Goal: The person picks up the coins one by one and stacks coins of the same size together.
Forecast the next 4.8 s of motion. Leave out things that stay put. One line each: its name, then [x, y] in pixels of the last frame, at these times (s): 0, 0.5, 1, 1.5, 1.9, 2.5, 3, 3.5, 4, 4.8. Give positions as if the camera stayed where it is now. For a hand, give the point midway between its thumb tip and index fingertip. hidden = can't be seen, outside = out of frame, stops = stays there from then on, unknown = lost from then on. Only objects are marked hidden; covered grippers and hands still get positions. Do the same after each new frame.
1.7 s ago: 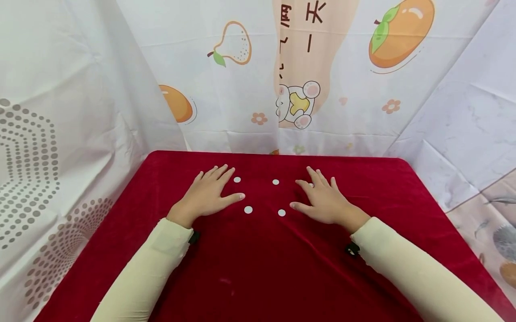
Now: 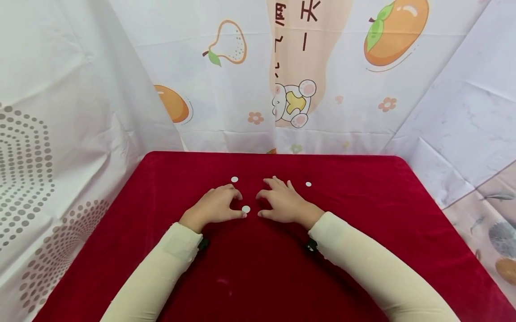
large silver coin: [246, 209] [246, 209] [246, 209] [246, 209] [247, 210] [247, 209] [248, 210] [251, 211] [256, 215] [266, 224]
left hand: [240, 210] [239, 213] [238, 213] [240, 212] [241, 213] [242, 214] [243, 213] [246, 213] [250, 218] [261, 227]
right hand: [256, 208] [250, 211] [248, 211] [247, 210] [246, 211] [246, 211] [248, 212] [252, 213] [256, 217] [267, 228]

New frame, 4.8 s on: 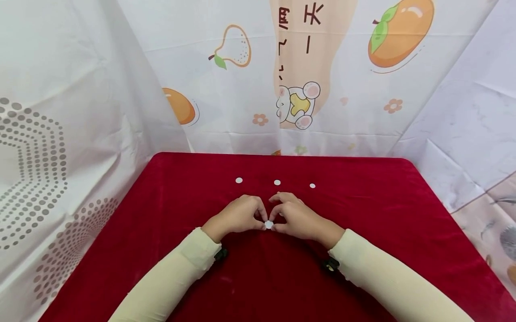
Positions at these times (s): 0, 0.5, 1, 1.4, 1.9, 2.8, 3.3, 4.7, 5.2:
large silver coin: [268, 224] [274, 230] [280, 237] [277, 234] [262, 229] [256, 233] stops
left hand: [264, 228] [269, 233] [275, 240] [271, 238] [256, 232] [250, 238] stops
right hand: [270, 228] [276, 233] [282, 240] [279, 238] [263, 232] [258, 236] stops

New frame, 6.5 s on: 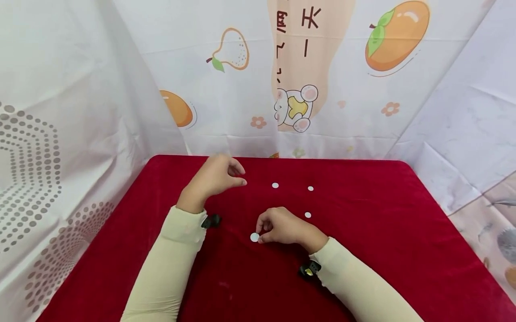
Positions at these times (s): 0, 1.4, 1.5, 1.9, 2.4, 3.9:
left hand: [242, 181] [232, 175] [233, 177] [236, 181] [235, 183] [236, 187]

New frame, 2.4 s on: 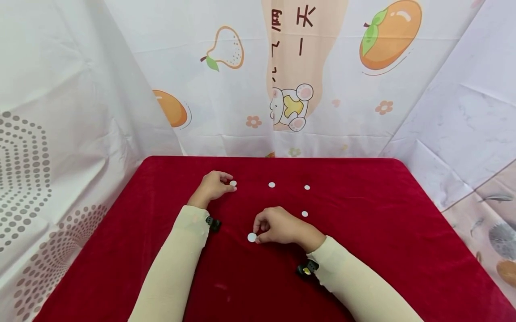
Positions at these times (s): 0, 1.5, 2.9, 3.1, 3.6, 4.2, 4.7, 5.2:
large silver coin: [233, 183] [234, 185] [233, 188] [232, 188] [231, 186] [230, 185] [233, 191] [236, 200]
left hand: [231, 184] [232, 188] [229, 191] [229, 191] [228, 190] [228, 188] [229, 193] [233, 204]

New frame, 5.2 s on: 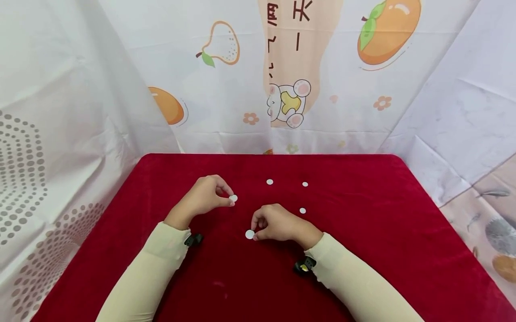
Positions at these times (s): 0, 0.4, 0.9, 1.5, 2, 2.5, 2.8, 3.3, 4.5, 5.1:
large silver coin: [233, 198] [237, 205] [241, 217] [245, 225] [247, 230] stops
left hand: [231, 202] [234, 209] [238, 221] [241, 230] [243, 235] stops

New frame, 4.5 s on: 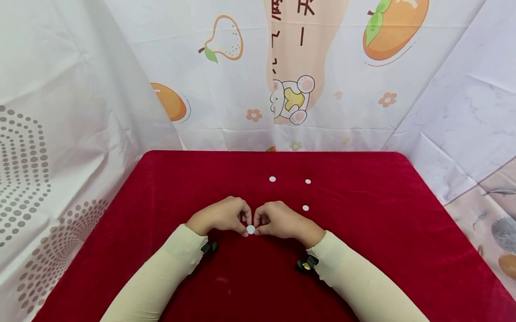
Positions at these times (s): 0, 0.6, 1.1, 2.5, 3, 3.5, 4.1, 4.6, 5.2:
left hand: [245, 234] [245, 234] [247, 230] [262, 199] [251, 218] [248, 229] [247, 233] stops
right hand: [254, 233] [253, 233] [254, 230] [274, 208] [275, 209] [276, 209] [276, 212] stops

